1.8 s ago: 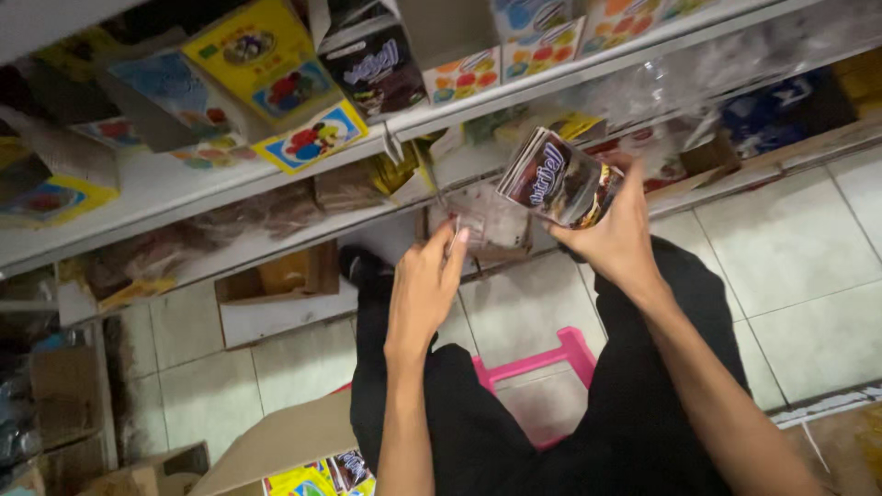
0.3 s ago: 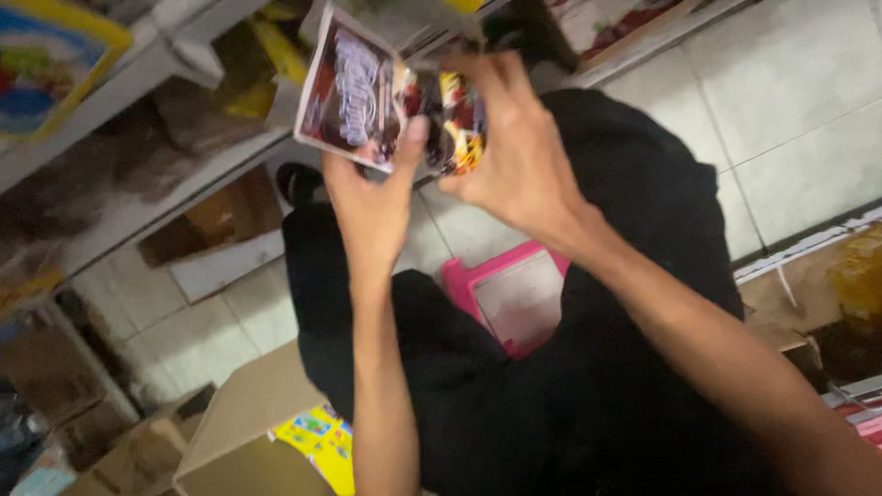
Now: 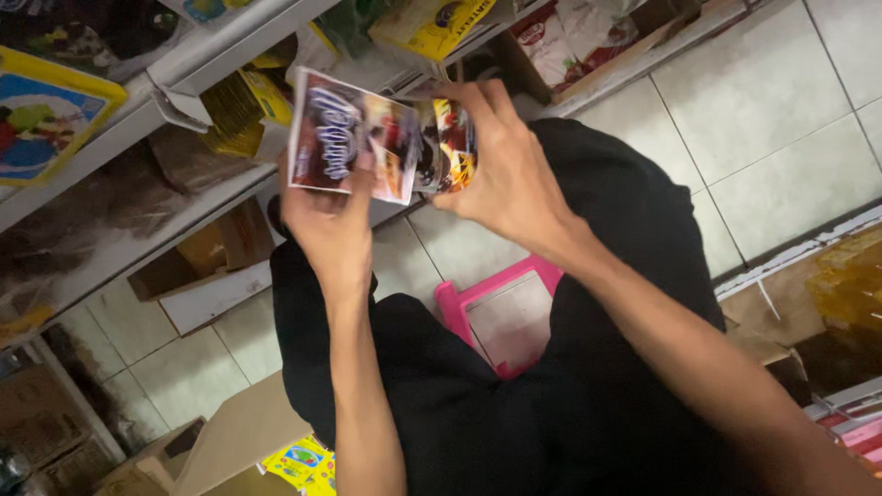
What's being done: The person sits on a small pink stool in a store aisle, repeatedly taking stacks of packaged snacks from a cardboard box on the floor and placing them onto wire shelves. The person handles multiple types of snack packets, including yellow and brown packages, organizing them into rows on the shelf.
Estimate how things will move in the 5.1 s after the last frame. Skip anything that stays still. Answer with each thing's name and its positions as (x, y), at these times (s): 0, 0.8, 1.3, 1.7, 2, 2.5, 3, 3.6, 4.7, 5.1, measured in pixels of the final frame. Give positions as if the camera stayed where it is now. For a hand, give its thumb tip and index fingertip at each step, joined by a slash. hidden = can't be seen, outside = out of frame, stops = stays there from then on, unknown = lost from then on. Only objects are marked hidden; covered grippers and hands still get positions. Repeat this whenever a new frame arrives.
brown Nutrijell display box with sachets: (438, 145) (432, 149) (431, 155) (436, 154) (484, 174) (457, 174) (482, 196) (400, 211) (362, 442) (379, 431)
brown Nutrijell sachet: (353, 138) (357, 142) (373, 157) (392, 151) (444, 172) (430, 167) (469, 197) hidden hidden hidden
left hand: (368, 158)/(322, 130) (377, 137)/(328, 139) (412, 171)/(338, 129) (437, 163)/(362, 117) (486, 196)/(415, 144) (468, 192)/(392, 136) (484, 220)/(432, 159) (316, 306)/(267, 303) (397, 444)/(366, 464) (372, 477)/(366, 477)
right hand: (433, 193)/(439, 92) (416, 197)/(428, 90) (439, 185)/(420, 101) (443, 197)/(428, 109) (498, 219)/(482, 131) (469, 226)/(472, 131) (500, 236)/(491, 156) (426, 249)/(412, 164) (414, 435)/(323, 431) (425, 433)/(345, 416)

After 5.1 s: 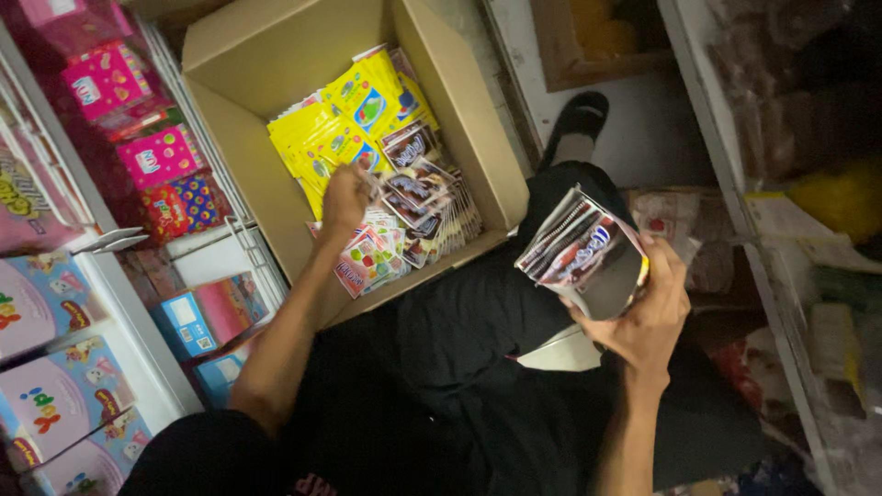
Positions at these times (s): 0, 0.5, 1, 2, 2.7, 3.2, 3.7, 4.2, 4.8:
brown Nutrijell display box with sachets: (590, 256) (644, 252) (841, 364) (856, 320) (833, 357) (838, 343) (855, 347) (833, 320) (848, 327)
brown Nutrijell sachet: (405, 192) (481, 164) (853, 281) (820, 221) (791, 242) (784, 241) (869, 269) (828, 249) (825, 266)
left hand: (366, 179)/(366, 172) (476, 174)/(488, 108) (856, 262)/(867, 246) (831, 209)/(829, 198) (800, 236)/(786, 227) (773, 255)/(779, 239) (833, 283)/(839, 265) (818, 273)/(818, 250) (822, 270)/(843, 230)
right hand: (562, 290)/(647, 241) (613, 280)/(707, 254) (784, 357)/outside (819, 315)/outside (787, 360)/outside (792, 334)/outside (813, 314)/outside (790, 300)/outside (795, 310)/outside

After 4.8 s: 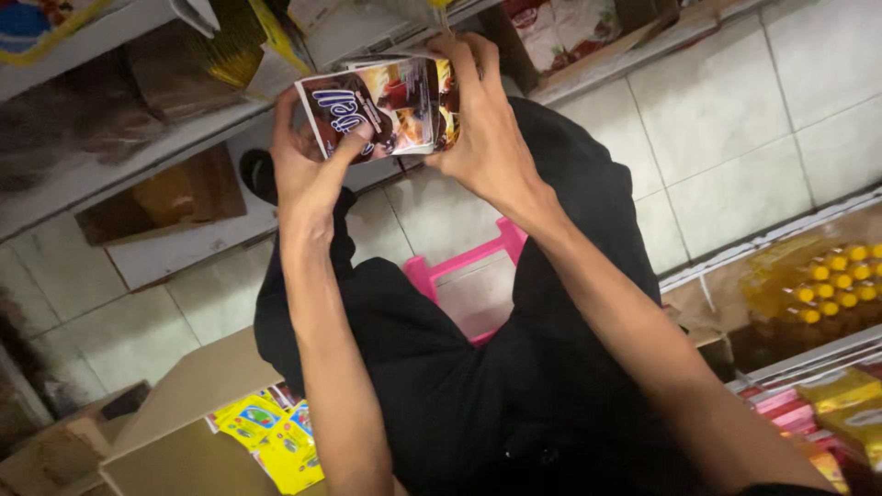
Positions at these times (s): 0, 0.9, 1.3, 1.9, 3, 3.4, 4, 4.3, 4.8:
brown Nutrijell display box with sachets: (433, 105) (426, 123) (420, 119) (319, 394) (343, 458) (344, 454) (428, 311) (509, 210) (503, 158)
brown Nutrijell sachet: (367, 110) (397, 105) hidden hidden hidden hidden hidden hidden hidden
brown Nutrijell sachet: hidden hidden hidden hidden (291, 405) (252, 476) (304, 439) (436, 378) (367, 183)
left hand: (368, 127)/(323, 86) (443, 102)/(354, 39) (375, 186)/(292, 143) (318, 426)/(258, 416) (312, 393)/(264, 417) (287, 481)/(204, 476) (345, 478)/(246, 396) (459, 428)/(400, 304) (358, 164)/(363, 156)
right hand: (421, 147)/(438, 35) (438, 169)/(429, 69) (406, 164)/(439, 69) (371, 403)/(306, 362) (372, 471)/(331, 436) (374, 468)/(337, 427) (453, 373)/(451, 265) (507, 284)/(543, 175) (491, 215)/(540, 127)

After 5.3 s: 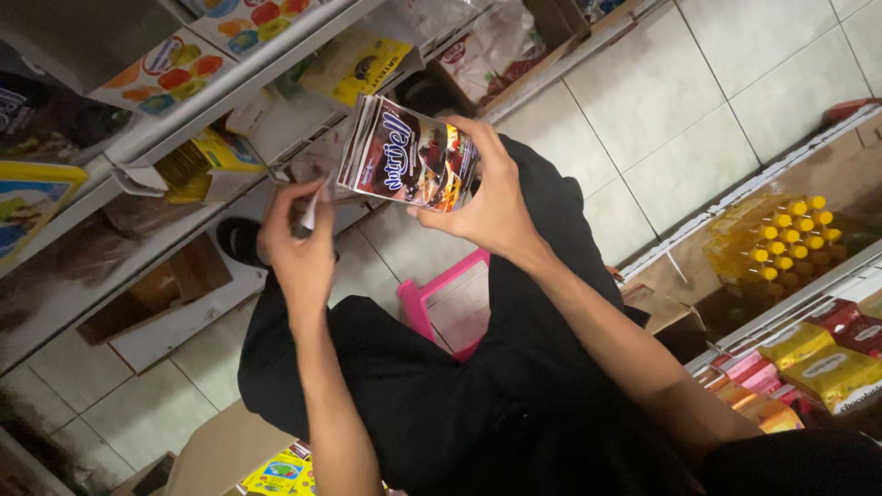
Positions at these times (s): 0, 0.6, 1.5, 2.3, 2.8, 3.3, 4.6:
brown Nutrijell display box with sachets: (411, 156) (394, 182) (396, 183) (388, 191) (367, 204) (394, 202) (378, 199)
brown Nutrijell sachet: (320, 201) (337, 184) (361, 173) (362, 179) hidden hidden hidden
left hand: (321, 195)/(316, 190) (337, 194)/(329, 193) (393, 195)/(382, 168) (395, 183)/(343, 144) (351, 191)/(328, 167) (376, 206)/(333, 177) (343, 262)/(290, 248)
right hand: (414, 208)/(442, 121) (412, 222)/(412, 144) (407, 224)/(405, 145) (398, 232)/(386, 164) (393, 234)/(414, 177) (378, 218)/(396, 169) (399, 232)/(414, 161)

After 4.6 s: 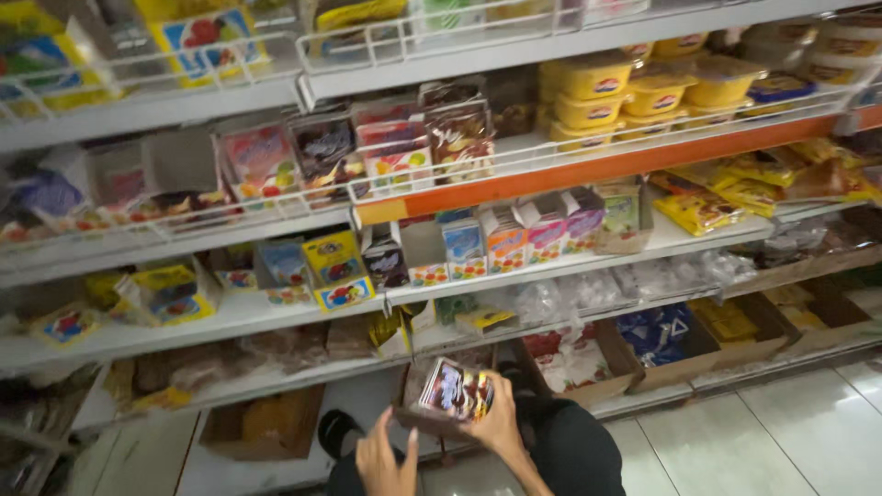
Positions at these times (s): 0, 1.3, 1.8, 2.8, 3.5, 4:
brown Nutrijell display box with sachets: (455, 393) (396, 486) outside (452, 408) (463, 361) (435, 347)
brown Nutrijell sachet: hidden outside outside (396, 420) (398, 365) (398, 366)
left hand: (415, 435)/(389, 410) outside outside (395, 423)/(385, 419) (406, 369)/(396, 359) (401, 370)/(397, 356)
right hand: (459, 423)/(482, 376) outside/(398, 462) outside/(384, 461) (445, 424)/(464, 368) (465, 393)/(480, 340) (440, 375)/(451, 324)

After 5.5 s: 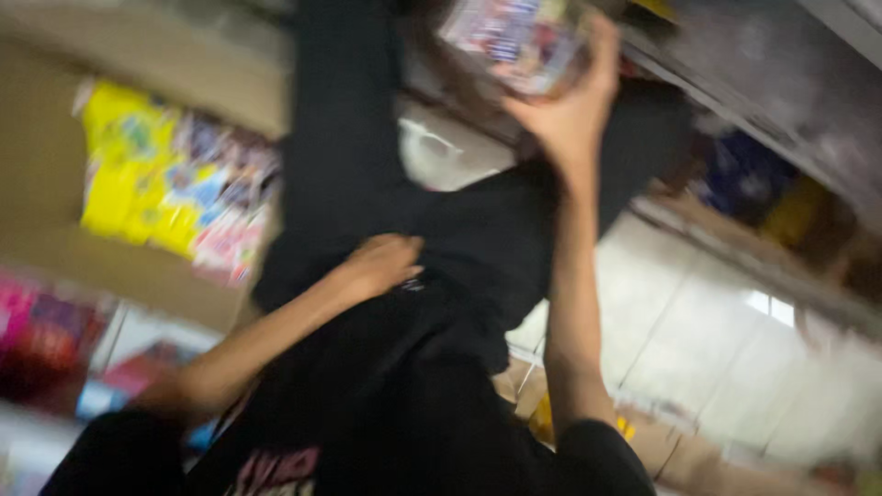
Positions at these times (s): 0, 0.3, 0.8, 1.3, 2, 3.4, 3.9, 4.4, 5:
brown Nutrijell display box with sachets: (521, 41) (461, 119) (415, 134) (381, 168) (655, 191) (682, 315) (644, 372) (528, 282) (612, 65)
brown Nutrijell sachet: hidden hidden (297, 138) (263, 197) (456, 161) (554, 251) (501, 314) (487, 253) (564, 13)
left hand: (414, 273)/(406, 257) (469, 264)/(478, 250) (305, 165)/(276, 133) (254, 164)/(253, 152) (461, 142)/(474, 55) (562, 232)/(578, 209) (505, 287)/(498, 279) (502, 265)/(512, 242) outside
right hand: (498, 91)/(581, 13) (439, 196)/(489, 101) (404, 197)/(436, 109) (380, 222)/(405, 125) (595, 238)/(701, 184) (628, 332)/(727, 318) (595, 400)/(701, 364) (498, 318)/(588, 269) (582, 100)/(668, 60)

